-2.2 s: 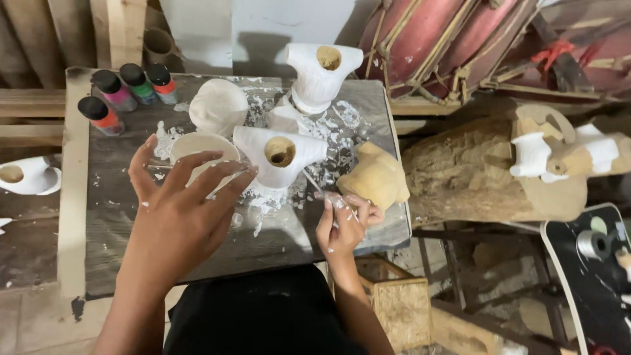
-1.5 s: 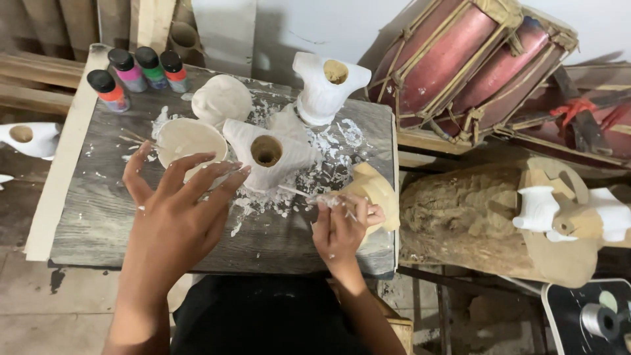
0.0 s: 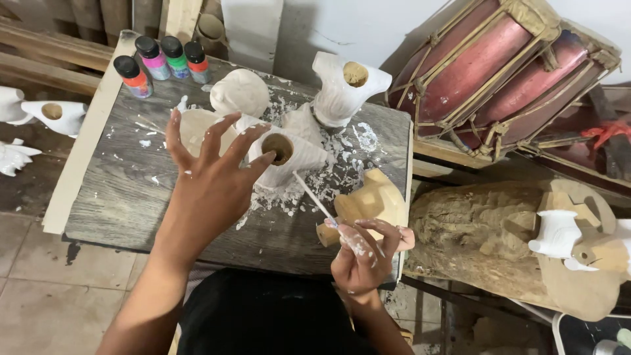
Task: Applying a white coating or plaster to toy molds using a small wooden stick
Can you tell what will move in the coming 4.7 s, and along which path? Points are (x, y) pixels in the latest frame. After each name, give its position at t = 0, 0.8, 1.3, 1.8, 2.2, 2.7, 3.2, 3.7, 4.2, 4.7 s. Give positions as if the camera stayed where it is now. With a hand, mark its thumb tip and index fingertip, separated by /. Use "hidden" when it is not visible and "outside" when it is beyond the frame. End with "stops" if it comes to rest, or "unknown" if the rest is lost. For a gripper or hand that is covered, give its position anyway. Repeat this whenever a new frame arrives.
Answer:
thin white-coated brush stick: (318, 203) (322, 209) (319, 208) (316, 203) (298, 217) (287, 219) (283, 223) (267, 216) (274, 223) (271, 212)
left hand: (231, 174)/(268, 159) (244, 163)/(278, 163) (237, 159)/(273, 162) (234, 157)/(264, 153) (225, 147)/(256, 150) (223, 134)/(249, 150) (220, 129)/(239, 149) (223, 138)/(243, 153) (231, 138)/(245, 153) (227, 134)/(248, 154)
right hand: (346, 238)/(344, 228) (331, 227)/(332, 220) (333, 235)/(331, 226) (336, 236)/(340, 234) (316, 257)/(311, 250) (296, 247)/(294, 245) (295, 261)/(291, 254) (277, 248)/(270, 245) (293, 264)/(280, 255) (291, 246)/(282, 244)

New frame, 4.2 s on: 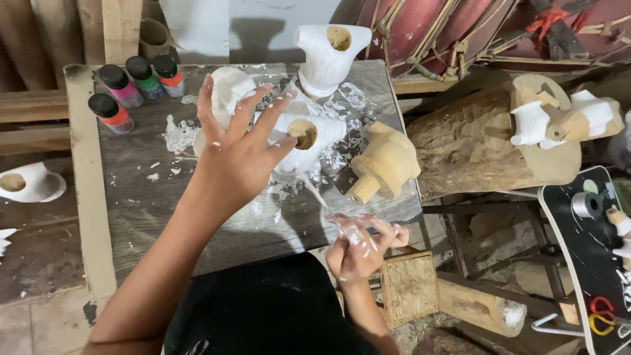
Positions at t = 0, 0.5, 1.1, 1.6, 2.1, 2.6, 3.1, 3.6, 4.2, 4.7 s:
thin white-coated brush stick: (321, 201) (313, 193) (303, 196) (324, 184) (311, 186) (312, 154) (303, 179) (310, 146) (305, 173) (311, 160)
left hand: (267, 139)/(284, 148) (261, 136)/(287, 148) (261, 127)/(289, 133) (236, 119)/(265, 119) (227, 119)/(245, 131) (218, 136)/(244, 136) (217, 139)/(242, 124) (214, 150)/(247, 130) (214, 155)/(246, 133) (220, 156)/(241, 142)
right hand: (352, 229)/(340, 226) (342, 215)/(334, 216) (327, 222)/(321, 214) (352, 212)/(341, 204) (341, 209)/(328, 204) (333, 170)/(334, 166) (330, 194)/(321, 188) (336, 162)/(334, 157) (324, 195)/(317, 183) (330, 177)/(327, 171)

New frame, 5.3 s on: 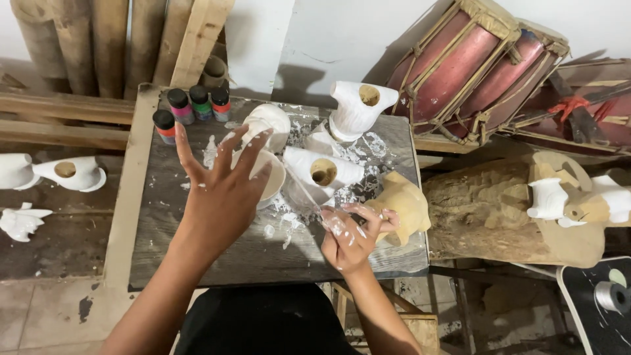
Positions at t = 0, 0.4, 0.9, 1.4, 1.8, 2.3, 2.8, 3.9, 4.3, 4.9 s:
thin white-coated brush stick: (314, 202) (323, 183) (330, 198) (323, 223) (349, 219) (334, 229) (349, 219) (356, 216) (367, 213) (372, 201)
left hand: (239, 180)/(267, 169) (236, 177)/(262, 170) (229, 175)/(260, 169) (234, 171)/(257, 171) (236, 170)/(261, 173) (235, 177)/(265, 170) (239, 176)/(270, 167) (286, 184)/(315, 181) (300, 186)/(324, 185) (302, 189)/(323, 191)
right hand: (334, 220)/(325, 213) (344, 198)/(336, 192) (354, 224)/(349, 218) (344, 241)/(340, 235) (369, 240)/(363, 234) (357, 246)/(352, 238) (381, 239)/(376, 233) (384, 224)/(377, 218) (399, 219)/(391, 217) (406, 205)/(397, 198)

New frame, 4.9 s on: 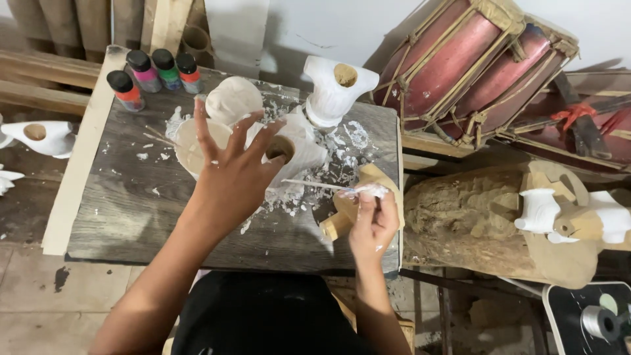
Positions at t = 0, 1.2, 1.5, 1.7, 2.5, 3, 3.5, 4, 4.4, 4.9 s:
thin white-coated brush stick: (330, 186) (348, 165) (361, 166) (366, 160) (352, 166) (343, 172) (364, 162) (368, 157) (366, 175) (322, 214)
white-coated wooden puppet torso: (288, 160) (286, 157) (286, 157) (286, 158) (286, 157) (287, 157) (284, 159) (286, 157) (284, 154) (273, 157)
left hand: (252, 166)/(275, 170) (247, 161)/(265, 172) (246, 161)/(263, 173) (245, 158)/(264, 171) (243, 158)/(265, 171) (249, 155)/(266, 174) (247, 152)/(262, 174) (246, 157)/(267, 171) (222, 160)/(263, 153) (160, 178)/(196, 174)
right hand: (366, 194)/(359, 186) (391, 172)/(381, 170) (397, 171)/(387, 171) (400, 170)/(390, 171) (389, 169)/(380, 166) (373, 172)/(364, 175) (402, 158)/(387, 164) (408, 154)/(395, 159) (410, 182)/(401, 180) (351, 226)/(344, 222)

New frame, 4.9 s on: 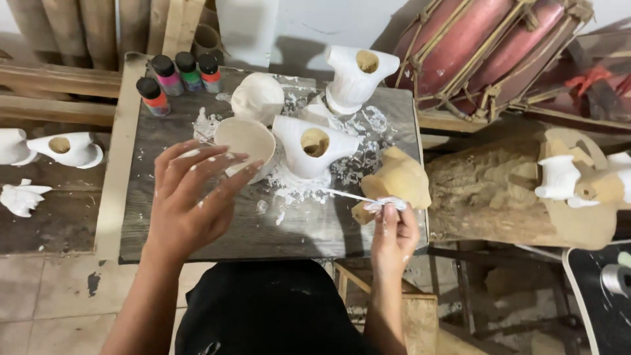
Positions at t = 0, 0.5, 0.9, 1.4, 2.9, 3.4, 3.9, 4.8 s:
thin white-coated brush stick: (359, 198) (323, 195) (323, 200) (336, 203) (327, 205) (378, 198) (418, 183) (434, 159)
white-coated wooden puppet torso: (312, 149) (312, 149) (312, 149) (312, 149) (312, 149) (312, 149) (324, 148) (317, 156)
left hand: (222, 177)/(256, 170) (220, 216)/(243, 209) (214, 214)/(235, 212) (220, 215)/(240, 215) (264, 206)/(281, 197) (260, 218)/(277, 209) (328, 152)/(305, 157) (364, 140)/(305, 169)
right hand: (389, 208)/(381, 204) (350, 216)/(343, 216) (355, 221)/(346, 220) (365, 222)/(356, 221) (341, 225)/(334, 224) (412, 233)/(403, 227) (466, 210)/(454, 210) (478, 174)/(467, 175)

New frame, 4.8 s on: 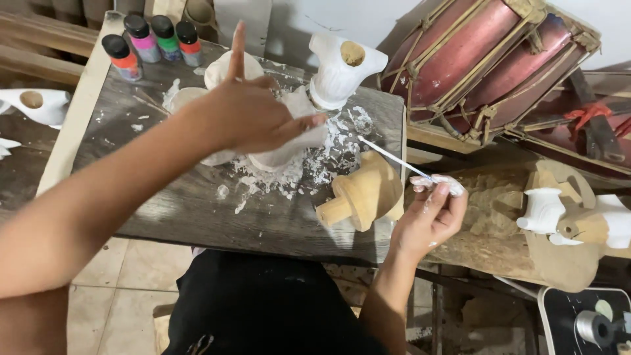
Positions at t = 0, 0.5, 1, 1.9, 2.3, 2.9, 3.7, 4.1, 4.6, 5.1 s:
thin white-coated brush stick: (404, 165) (413, 173) (419, 182) (434, 196) (446, 221) (421, 214) (414, 199) (362, 122) (362, 86) (332, 98)
white-coated wooden puppet torso: (281, 143) (281, 122) (279, 137) (348, 104) (400, 114) (385, 117) (388, 115) (394, 106) stops
left hand: (323, 128)/(260, 153) (336, 85)/(287, 104) (325, 101)/(275, 135) (470, 33)/(396, 65) (501, 84)/(446, 97) (455, 103)/(389, 112) (468, 86)/(382, 98) (342, 104)/(346, 78) (307, 195)/(314, 153) (296, 182)/(308, 142)
right hand: (447, 187)/(436, 187) (460, 201)/(452, 198) (463, 209)/(455, 207) (473, 221)/(466, 220) (478, 245)/(473, 242) (456, 232)/(448, 229) (452, 218)/(443, 215) (388, 134)/(383, 131) (378, 99)/(374, 108) (351, 119)/(337, 108)

